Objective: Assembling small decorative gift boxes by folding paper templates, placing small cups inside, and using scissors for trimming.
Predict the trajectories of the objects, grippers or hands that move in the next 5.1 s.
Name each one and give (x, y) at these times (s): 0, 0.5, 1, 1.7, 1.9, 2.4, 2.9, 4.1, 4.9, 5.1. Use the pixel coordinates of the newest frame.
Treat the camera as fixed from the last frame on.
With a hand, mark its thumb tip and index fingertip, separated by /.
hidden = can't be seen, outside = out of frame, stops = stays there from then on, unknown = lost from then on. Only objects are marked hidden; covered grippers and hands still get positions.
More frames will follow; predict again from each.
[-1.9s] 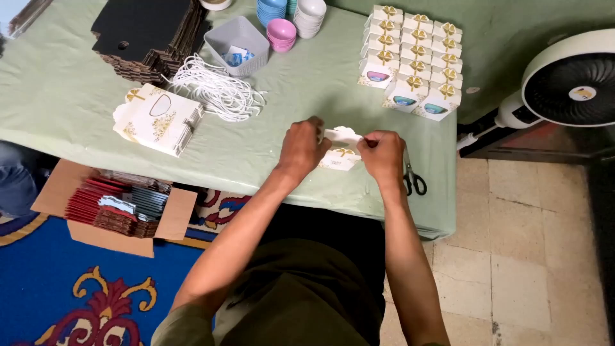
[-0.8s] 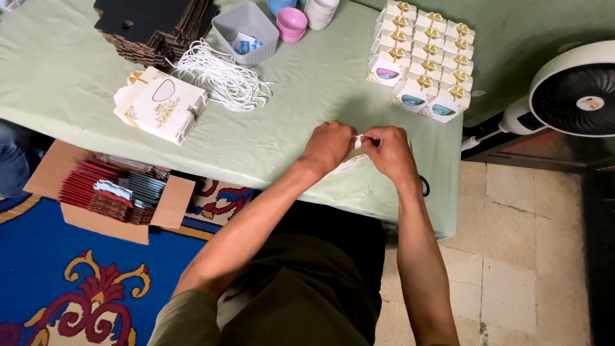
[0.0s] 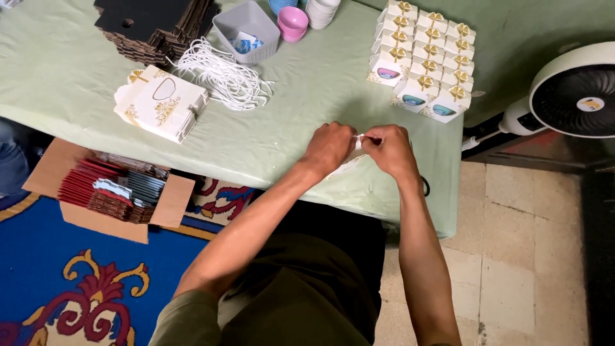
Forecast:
white and gold paper gift box: (353, 154) (353, 153) (352, 156) (351, 154) (351, 155) (356, 158) (351, 163) (352, 166) stops
left hand: (353, 141)/(352, 142) (352, 139)/(351, 142) (351, 137)/(351, 143) (347, 139)/(349, 143) (347, 140)/(348, 143) (355, 144)/(349, 132) (343, 145)/(343, 146) (351, 141)/(349, 143) (347, 143)/(342, 152) (348, 143)/(341, 151)
right hand: (367, 141)/(364, 141) (366, 142)/(361, 140) (367, 142)/(363, 141) (364, 143)/(363, 139) (365, 144)/(364, 141) (361, 145)/(376, 138) (359, 140)/(366, 127) (366, 145)/(360, 144) stops

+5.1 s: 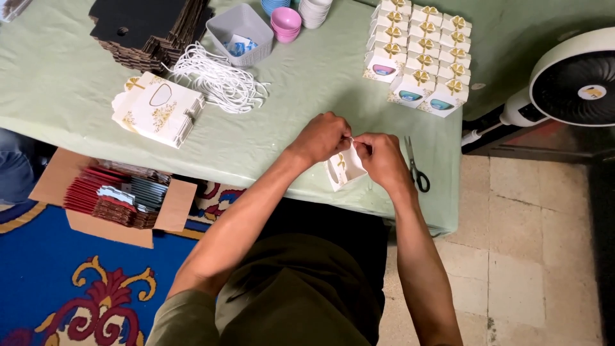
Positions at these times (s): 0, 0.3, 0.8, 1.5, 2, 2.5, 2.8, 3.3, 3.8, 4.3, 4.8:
white and gold paper gift box: (345, 166) (345, 166) (345, 166) (345, 166) (345, 166) (345, 166) (345, 166) (354, 149) stops
left hand: (344, 141)/(338, 149) (344, 142)/(337, 149) (349, 142)/(345, 145) (347, 143)/(343, 148) (350, 145)/(345, 146) (348, 141)/(345, 144) (344, 145)/(343, 144) (335, 137)/(332, 137) (334, 144)/(330, 140) (340, 141)/(332, 128) (334, 148)/(330, 136)
right hand: (357, 145)/(352, 144) (359, 144)/(353, 143) (359, 147)/(352, 145) (359, 146)/(352, 145) (360, 146)/(352, 144) (359, 146)/(351, 146) (359, 146)/(352, 143) (358, 142)/(381, 119) (373, 148)/(378, 136) stops

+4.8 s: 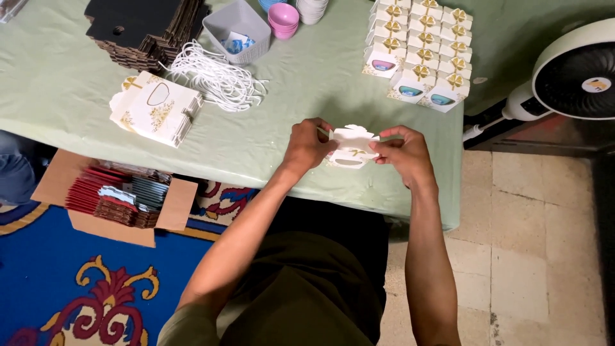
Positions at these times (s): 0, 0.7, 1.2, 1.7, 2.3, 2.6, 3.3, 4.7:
white and gold paper gift box: (353, 147) (350, 156) (352, 164) stops
left hand: (333, 145)/(329, 133) (345, 145)/(349, 126) (361, 141)/(357, 122) (352, 143)/(352, 139) (347, 139)/(339, 147) (348, 138)/(337, 146) (350, 140)/(340, 147) (348, 140)/(344, 146)
right hand: (373, 146)/(381, 136) (362, 135)/(369, 124) (371, 144)/(378, 125) (363, 144)/(372, 128) (362, 144)/(369, 128) (360, 145)/(366, 128) (361, 144)/(368, 129) (361, 143)/(371, 129)

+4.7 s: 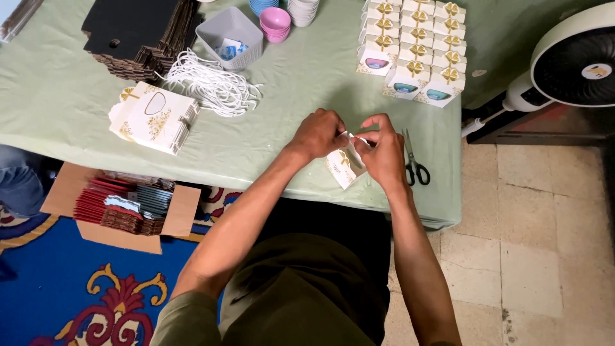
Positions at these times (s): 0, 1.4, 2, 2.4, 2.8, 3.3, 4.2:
white and gold paper gift box: (346, 162) (352, 150) stops
left hand: (344, 139)/(340, 145) (336, 144)/(334, 136) (336, 140)/(337, 139) (335, 141)/(337, 142) (336, 140)/(324, 130) (342, 140)/(331, 143) (348, 146)/(335, 147)
right hand: (356, 141)/(365, 127) (360, 142)/(368, 141) (370, 134)/(370, 137) (367, 137)/(364, 147) (370, 137)/(382, 142) (357, 142)/(375, 160) (364, 147)/(367, 165)

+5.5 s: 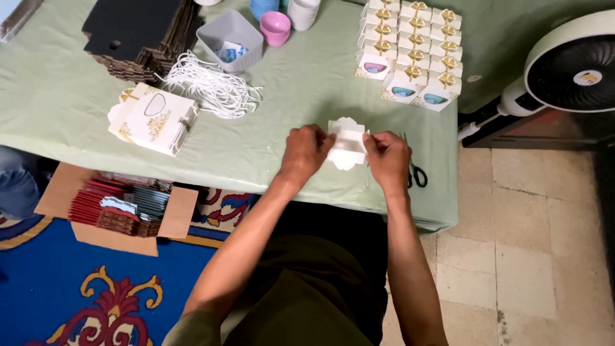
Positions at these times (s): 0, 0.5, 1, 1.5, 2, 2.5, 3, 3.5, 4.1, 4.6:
white and gold paper gift box: (346, 144) (342, 142) (343, 143) (344, 143) (344, 137) (338, 136) (333, 142) stops
black-handled scissors: (411, 166) (411, 166) (411, 166) (411, 166) (411, 166) (411, 166) (409, 160) (404, 167) (372, 169) (352, 170)
left hand: (330, 138)/(324, 140) (319, 135)/(322, 137) (328, 134)/(319, 132) (323, 135)/(321, 136) (361, 162)/(357, 146) (357, 155)/(352, 148) (330, 133)/(328, 142) (321, 134)/(324, 142) stops
right hand: (367, 136)/(369, 141) (367, 140)/(366, 144) (359, 139)/(369, 156) (362, 140)/(365, 159) (370, 144)/(378, 144) (392, 146)/(398, 150) (400, 151)/(413, 144) (394, 153)/(404, 147) (358, 148)/(358, 147) (339, 151)/(341, 149)

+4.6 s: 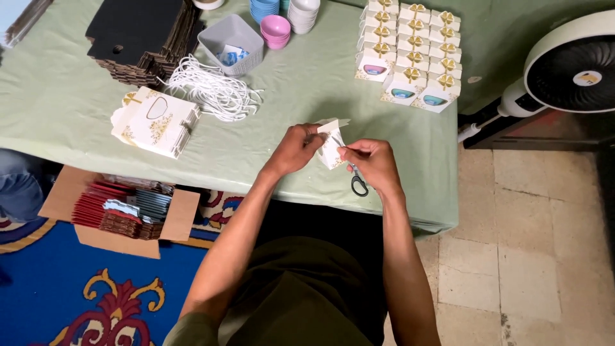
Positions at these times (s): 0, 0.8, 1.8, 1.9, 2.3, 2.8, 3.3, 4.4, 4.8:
white and gold paper gift box: (330, 143) (331, 144) (336, 149) (338, 141) (338, 138) (342, 140) (333, 141) (326, 129) (327, 133)
black-handled scissors: (352, 169) (352, 154) (367, 168) (369, 168) (369, 164) (363, 161) (352, 173) (359, 179) (349, 174)
left hand: (323, 137)/(328, 144) (326, 139)/(323, 150) (337, 146)/(343, 140) (334, 149)/(341, 147) (334, 170)/(334, 153) (339, 126)/(341, 121) (333, 124)/(335, 128) (338, 138)/(341, 135) (334, 135)/(339, 134)
right hand: (339, 152)/(342, 150) (344, 152)/(346, 150) (365, 146)/(362, 146) (368, 144)/(365, 146) (369, 141)/(366, 145) (365, 139)/(363, 143) (346, 151)/(348, 152) (355, 157)/(355, 159) (341, 154)/(342, 155)

